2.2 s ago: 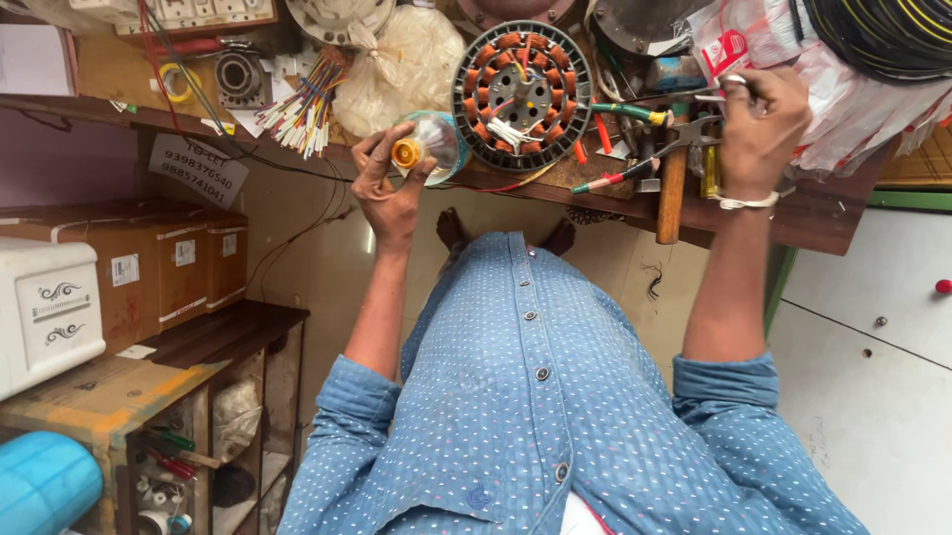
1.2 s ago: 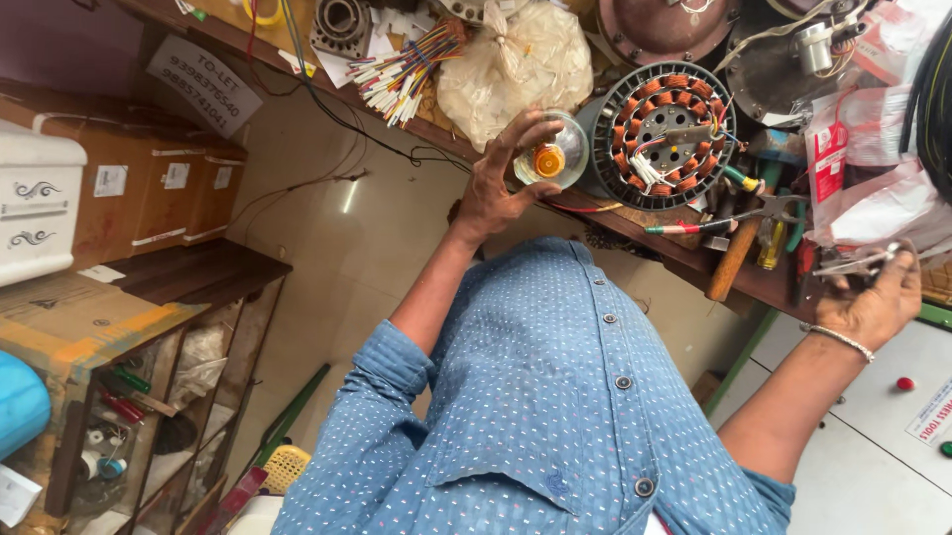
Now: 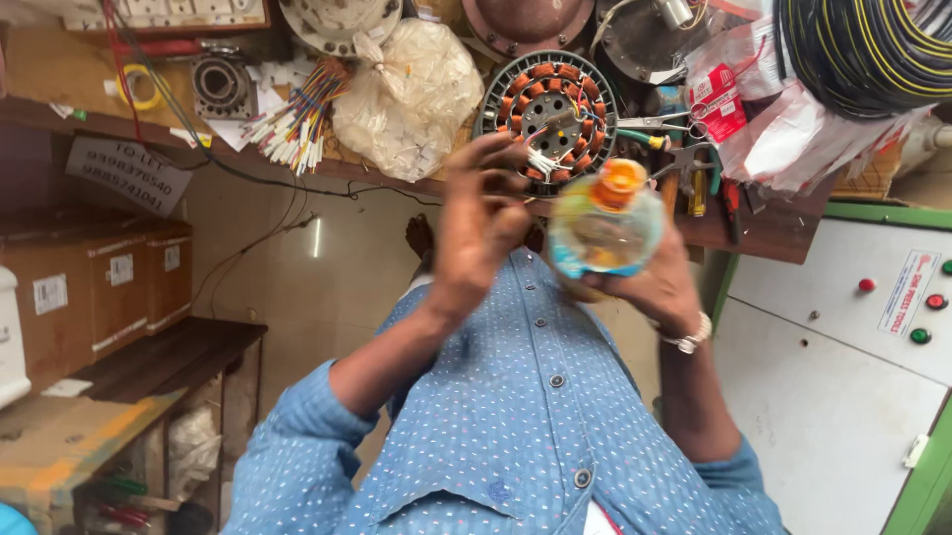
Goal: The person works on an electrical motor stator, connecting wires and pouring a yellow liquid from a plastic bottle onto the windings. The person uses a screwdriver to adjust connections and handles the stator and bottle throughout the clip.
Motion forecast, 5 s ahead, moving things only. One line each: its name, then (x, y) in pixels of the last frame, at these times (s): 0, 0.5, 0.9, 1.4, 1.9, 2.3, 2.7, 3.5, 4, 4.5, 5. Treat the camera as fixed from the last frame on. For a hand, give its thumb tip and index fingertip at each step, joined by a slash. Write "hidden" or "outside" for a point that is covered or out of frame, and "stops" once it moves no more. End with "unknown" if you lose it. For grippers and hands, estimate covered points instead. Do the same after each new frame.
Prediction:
plastic bottle of yellow liquid with blue label: (607, 226) (665, 184) (658, 172) (671, 161) (674, 161) (669, 156) (670, 153) (674, 155) (689, 151) (688, 160) (669, 162)
left hand: (519, 216)/(512, 170) (491, 102)/(498, 115) (490, 134)/(515, 142) (424, 236)/(424, 234) (396, 248)/(396, 244) (394, 264)/(396, 260) (396, 259)/(396, 257) (395, 257)/(398, 255) (395, 255)/(398, 254) (399, 254)/(400, 254) (399, 248)/(398, 248)
right hand: (582, 280)/(616, 192) (648, 214)/(687, 149) (625, 215)/(670, 128) (653, 200)/(666, 124) (659, 184)/(667, 126) (656, 188)/(657, 126) (654, 188)/(661, 125) (649, 190)/(665, 124) (663, 179)/(676, 115) (661, 193)/(679, 120) (658, 193)/(665, 125)

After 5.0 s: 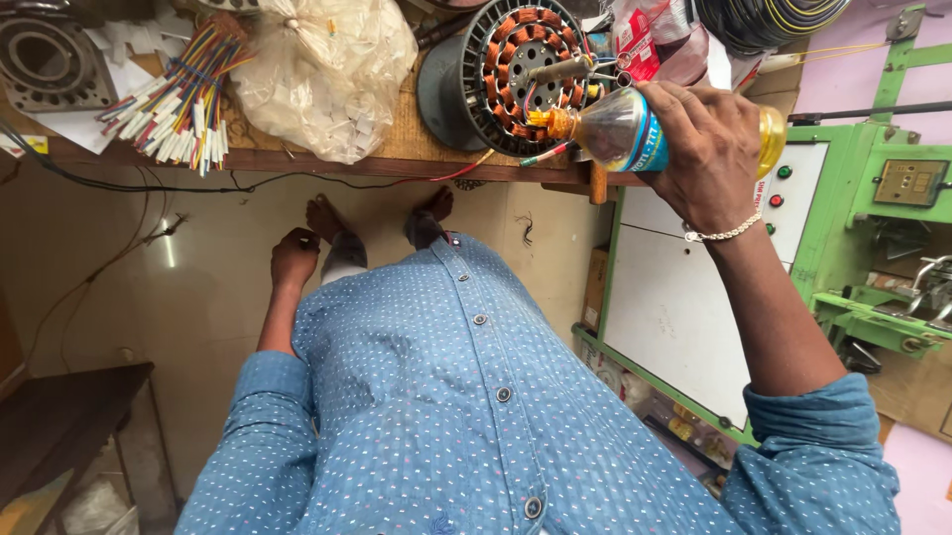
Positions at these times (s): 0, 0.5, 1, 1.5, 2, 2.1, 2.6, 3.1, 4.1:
plastic bottle of yellow liquid with blue label: (654, 131) (661, 133) (669, 119) (659, 117) (721, 117) (739, 106) (723, 43) outside outside
motor stator with copper windings: (533, 74) (533, 74) (533, 74) (533, 74) (465, 90) (442, 91) (416, 139) (431, 151) (431, 151)
grey plastic spool stand: (476, 85) (476, 85) (476, 85) (476, 85) (441, 92) (423, 92) (383, 150) (391, 155) (391, 155)
left hand: (317, 235)/(315, 235) (317, 238)/(317, 237) (318, 236)/(319, 236) (395, 206)/(402, 195) (387, 105)/(384, 80) (358, 90)/(357, 66) (404, 17)/(403, 12) (286, 274)/(291, 273) (300, 301)/(303, 295)
right hand: (639, 163)/(655, 92) (622, 173)/(660, 94) (655, 150)/(673, 84) (628, 150)/(670, 79) (698, 144)/(727, 101) (719, 127)/(765, 92) (669, 87)/outside outside outside

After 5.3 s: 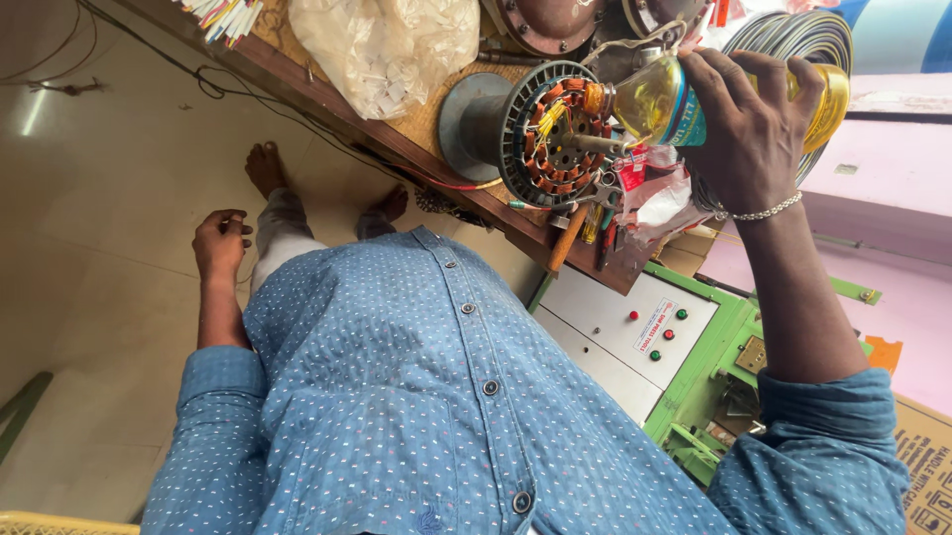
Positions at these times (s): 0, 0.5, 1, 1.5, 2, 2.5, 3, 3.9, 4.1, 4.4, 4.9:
plastic bottle of yellow liquid with blue label: (707, 101) (702, 151) (692, 194) (663, 226) (629, 237) (611, 232) (607, 217) (630, 237) (625, 231) (645, 228) (669, 204)
left hand: (236, 217)/(244, 214) (235, 201)/(242, 199) (230, 192)/(238, 190) (226, 178)/(235, 177) (225, 171)/(234, 172) (219, 167)/(230, 171) (202, 141)/(227, 165) (218, 148)/(227, 158) (224, 154)/(233, 159) (220, 149)/(233, 165) (221, 166)/(233, 173)
right hand: (689, 124)/(692, 71) (669, 171)/(699, 116) (644, 211)/(686, 154) (625, 245)/(667, 188) (591, 254)/(637, 197) (581, 251)/(625, 189) (571, 243)/(621, 178) (594, 253)/(639, 198) (589, 252)/(636, 195) (611, 247)/(654, 188) (625, 217)/(673, 163)

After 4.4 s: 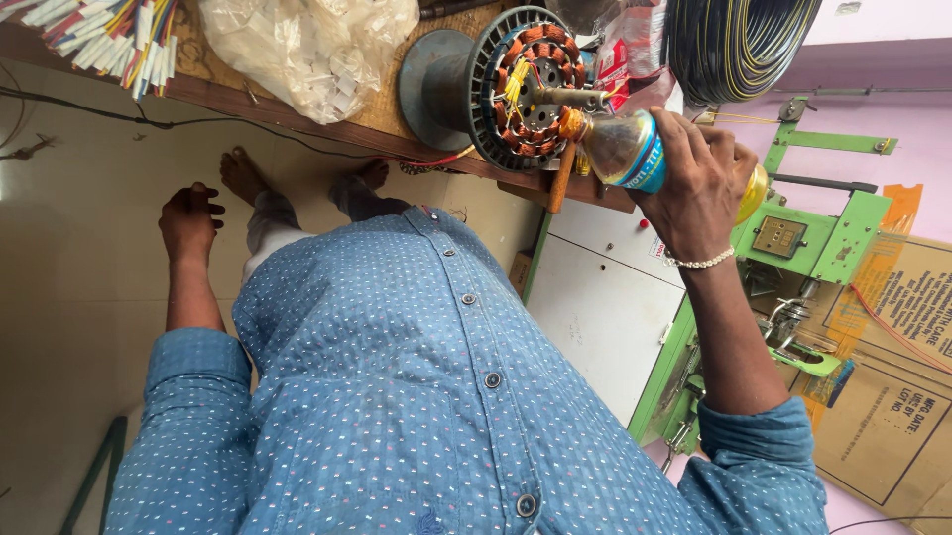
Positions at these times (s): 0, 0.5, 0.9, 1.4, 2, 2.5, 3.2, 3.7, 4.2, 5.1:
plastic bottle of yellow liquid with blue label: (654, 153) (675, 119) (674, 82) (662, 62) (657, 34) (646, 25) (732, 193) (734, 156) (762, 85) outside
motor stator with copper windings: (535, 91) (535, 91) (535, 91) (535, 91) (535, 91) (535, 91) (526, 60) (539, 53) (517, 59) (559, 66)
left hand: (197, 183)/(215, 195) (205, 200)/(218, 203) (194, 199)/(215, 210) (193, 209)/(216, 219) (200, 229)/(219, 234) (203, 220)/(210, 214) (535, 80)/(584, 39) (566, 70)/(609, 28) (578, 80)/(591, 4) (245, 281)/(245, 277)
right hand: (622, 180)/(656, 109) (630, 145)/(671, 75) (639, 107)/(675, 44) (627, 95)/(664, 23) (634, 77)/outside (609, 77)/outside (702, 210)/(763, 173) (692, 168)/(767, 148) (698, 109)/(815, 49) (671, 51)/outside

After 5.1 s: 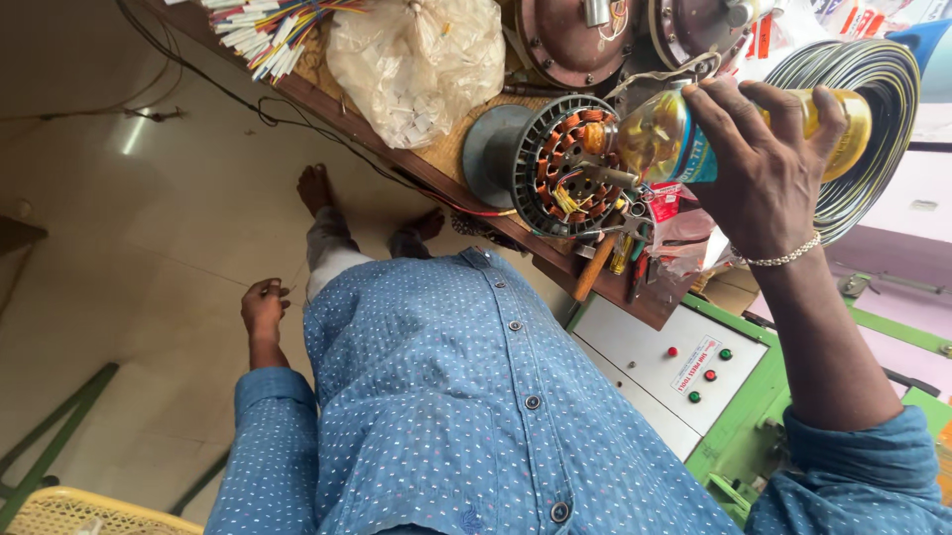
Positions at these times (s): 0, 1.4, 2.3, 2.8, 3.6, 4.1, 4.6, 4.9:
plastic bottle of yellow liquid with blue label: (714, 135) (725, 150) (719, 191) (711, 239) (771, 253) (696, 282) (674, 267) (671, 262)
left hand: (278, 273)/(280, 271) (289, 234)/(296, 233) (295, 222)/(301, 221) (297, 209)/(302, 209) (452, 157)/(467, 159) (469, 189)/(473, 181) (308, 220)/(308, 219) (317, 210)/(321, 208)
right hand: (678, 183)/(692, 95) (684, 193)/(712, 114) (670, 213)/(721, 146) (665, 253)/(715, 193) (737, 270)/(797, 237) (644, 288)/(731, 248) (622, 289)/(680, 227) (630, 291)/(671, 226)

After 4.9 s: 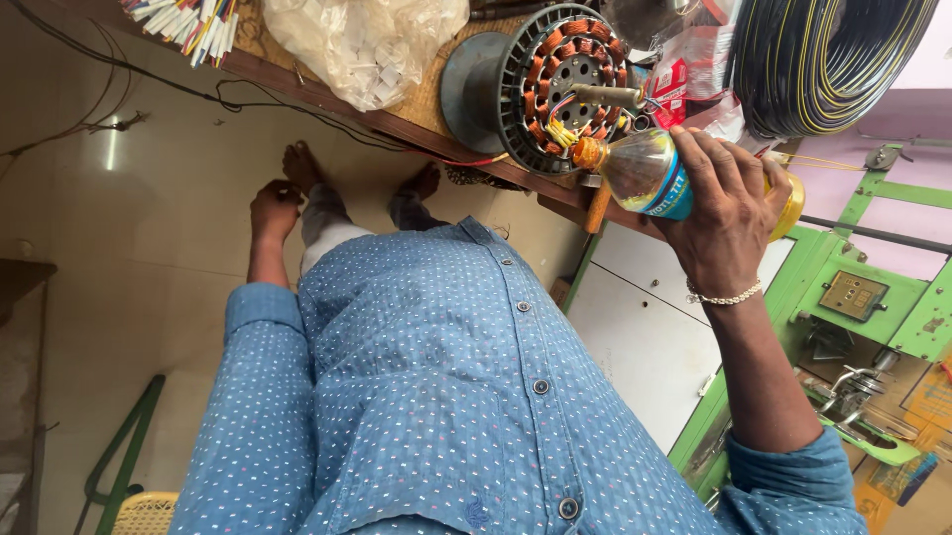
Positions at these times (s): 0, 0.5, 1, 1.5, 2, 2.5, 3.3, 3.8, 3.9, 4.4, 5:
plastic bottle of yellow liquid with blue label: (681, 177) (683, 178) (702, 170) (725, 149) (722, 156) (732, 138) (730, 73) (723, 45) (725, 38) (709, 27) (706, 23)
left hand: (294, 187)/(298, 184) (295, 186)/(298, 181) (295, 188)/(299, 184) (295, 188)/(298, 184) (297, 188)/(298, 187) (294, 189)/(298, 187) (291, 195)/(292, 194) (292, 205)/(295, 201) (292, 206)/(295, 202) (299, 212)/(301, 209) (309, 213)/(310, 212)
right hand: (639, 216)/(678, 136) (642, 217)/(679, 136) (665, 197)/(700, 128) (677, 173)/(725, 104) (676, 186)/(720, 114) (686, 166)/(726, 94) (687, 112)/(733, 37) (678, 89)/(730, 8) (679, 86)/(729, 3) (679, 71)/outside (688, 54)/outside

